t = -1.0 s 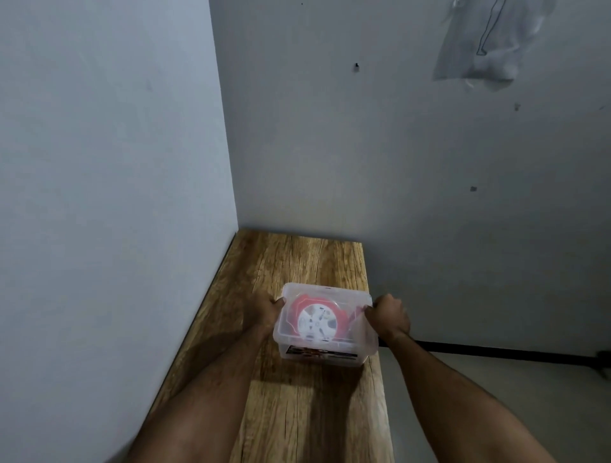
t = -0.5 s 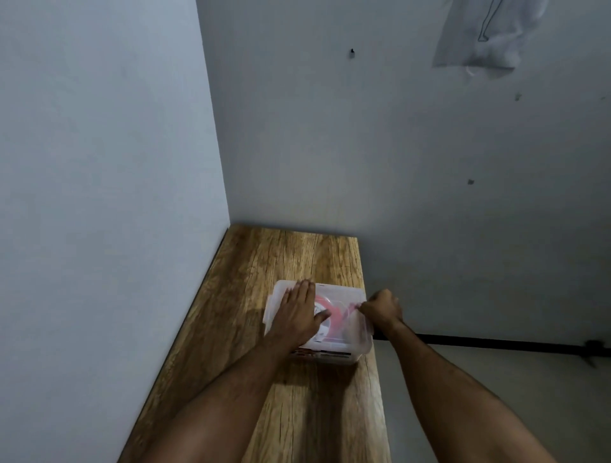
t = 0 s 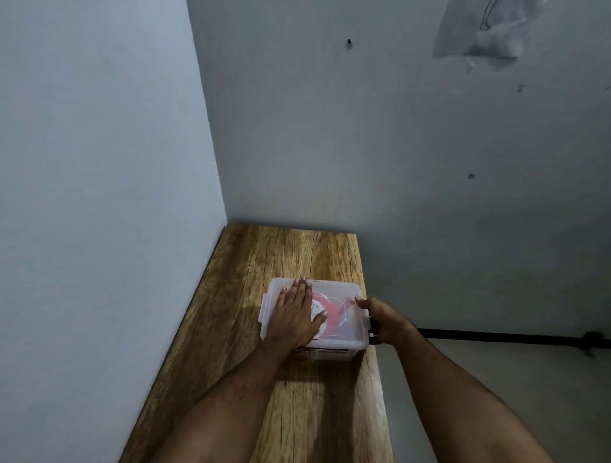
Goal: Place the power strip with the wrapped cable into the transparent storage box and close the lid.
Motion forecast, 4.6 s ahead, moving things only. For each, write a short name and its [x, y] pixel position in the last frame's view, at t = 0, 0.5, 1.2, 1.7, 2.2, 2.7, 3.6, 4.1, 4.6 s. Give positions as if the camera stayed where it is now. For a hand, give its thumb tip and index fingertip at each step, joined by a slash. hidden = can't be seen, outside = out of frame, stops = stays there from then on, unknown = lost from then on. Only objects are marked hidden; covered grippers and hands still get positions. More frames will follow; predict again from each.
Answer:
transparent lidded storage box with red latches: [315, 318] [313, 318] [311, 313] [310, 312] [311, 312] [307, 313] [305, 254] [301, 238] [299, 232]
left hand: [324, 310]/[307, 280] [323, 310]/[306, 280] [266, 289]/[258, 294] [268, 292]/[252, 291] [274, 291]/[262, 288] [278, 288]/[266, 299] [279, 236]/[269, 241] unknown
right hand: [354, 302]/[353, 312] [357, 300]/[364, 302] [310, 301]/[314, 279] [309, 299]/[313, 277] [309, 299]/[314, 279] [332, 294]/[349, 288] [327, 236]/[337, 237] [319, 220]/[326, 228] [318, 216]/[329, 215]

